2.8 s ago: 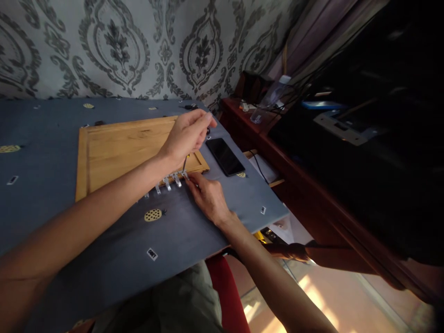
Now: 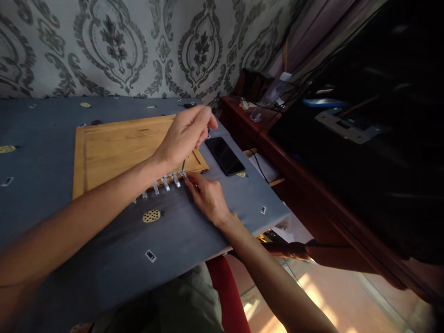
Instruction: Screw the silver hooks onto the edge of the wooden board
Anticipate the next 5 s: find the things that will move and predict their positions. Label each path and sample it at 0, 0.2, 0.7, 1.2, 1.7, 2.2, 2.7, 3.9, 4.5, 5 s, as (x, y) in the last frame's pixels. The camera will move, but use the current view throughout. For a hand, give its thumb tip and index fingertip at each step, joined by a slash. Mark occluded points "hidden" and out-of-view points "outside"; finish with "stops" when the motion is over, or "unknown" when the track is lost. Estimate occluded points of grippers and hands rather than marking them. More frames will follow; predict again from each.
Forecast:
left hand: (212, 107)/(214, 130) (221, 126)/(227, 143) (197, 107)/(203, 126) (209, 112)/(210, 129) (213, 99)/(208, 130) (209, 101)/(208, 127) (205, 108)/(206, 126) (209, 108)/(209, 125) (215, 112)/(214, 130) (213, 102)/(213, 127)

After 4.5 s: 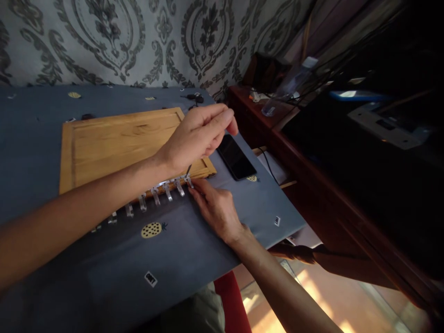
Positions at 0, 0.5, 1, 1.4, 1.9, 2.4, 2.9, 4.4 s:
yellow and black screwdriver: (191, 162) (190, 162) (188, 168) (191, 159) (188, 159) (189, 159) (189, 158) (189, 147)
left hand: (230, 108)/(229, 133) (228, 95)/(229, 130) (225, 108)/(224, 130) (232, 127)/(212, 144) (201, 143)/(193, 150) (192, 152)/(192, 154) (191, 149)/(196, 149) (196, 146)/(187, 143)

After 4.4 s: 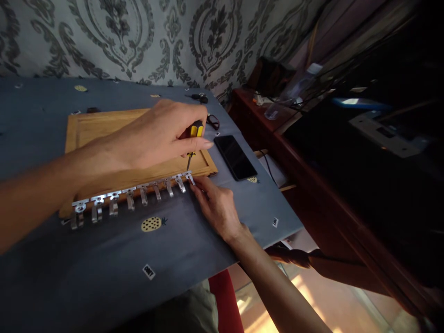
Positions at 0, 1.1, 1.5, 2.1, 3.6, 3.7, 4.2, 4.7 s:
yellow and black screwdriver: (194, 144) (198, 148) (199, 151) (195, 148) (195, 135) (182, 96) (121, 130) (117, 169)
left hand: (201, 144)/(192, 140) (205, 150)/(192, 147) (205, 151)/(198, 152) (203, 147)/(193, 146) (206, 134)/(198, 134) (206, 91)/(188, 93) (120, 123)/(116, 120) (101, 152)/(102, 154)

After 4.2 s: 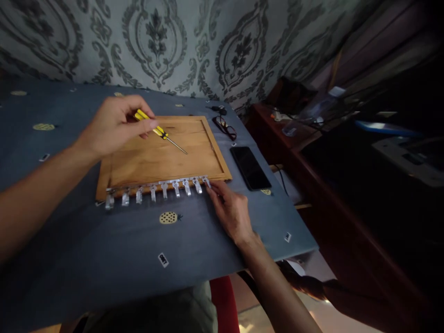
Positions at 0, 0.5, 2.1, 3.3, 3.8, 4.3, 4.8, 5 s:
yellow and black screwdriver: (160, 131) (133, 163) (140, 172) stops
left hand: (156, 125)/(153, 123) (131, 149)/(131, 150) unknown

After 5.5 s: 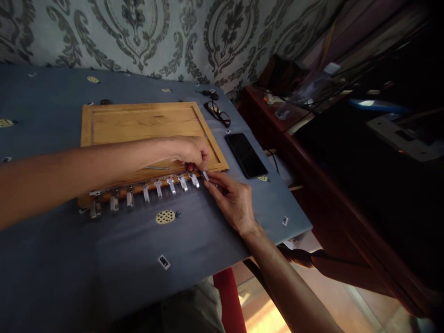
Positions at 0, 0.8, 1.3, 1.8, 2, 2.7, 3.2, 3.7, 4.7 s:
left hand: (206, 173)/(200, 167) (196, 170)/(207, 176) (197, 172)/(203, 178) (197, 171)/(202, 175) (201, 169)/(198, 174) (199, 195)/(195, 199) (188, 199)/(190, 206) (191, 216)/(199, 217) (196, 167)/(200, 172)

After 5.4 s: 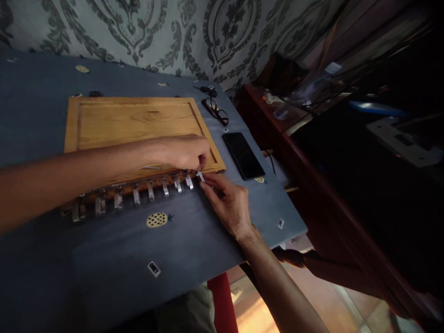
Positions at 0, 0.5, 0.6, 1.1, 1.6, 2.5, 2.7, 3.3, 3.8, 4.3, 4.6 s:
yellow and black screwdriver: (139, 166) (139, 166) (139, 166) (139, 166) (139, 166) (119, 166) (120, 166) (128, 155) (187, 121) (216, 123) (217, 127)
left hand: (192, 166)/(197, 173) (198, 168)/(197, 172) (197, 168)/(197, 172) (196, 172)/(197, 169) (199, 167)/(196, 166) (103, 162)/(112, 162) (107, 162)/(114, 164) (120, 153)/(121, 155) (201, 119)/(178, 126) (224, 122)/(201, 127) (225, 129)/(203, 134)
right hand: (201, 184)/(196, 176) (201, 184)/(196, 177) (201, 184)/(197, 176) (201, 184)/(197, 177) (201, 184)/(197, 177) (201, 184)/(197, 178) (201, 184)/(197, 178) (200, 184)/(199, 176) (202, 183)/(198, 177) (201, 184)/(202, 170) (202, 184)/(203, 168)

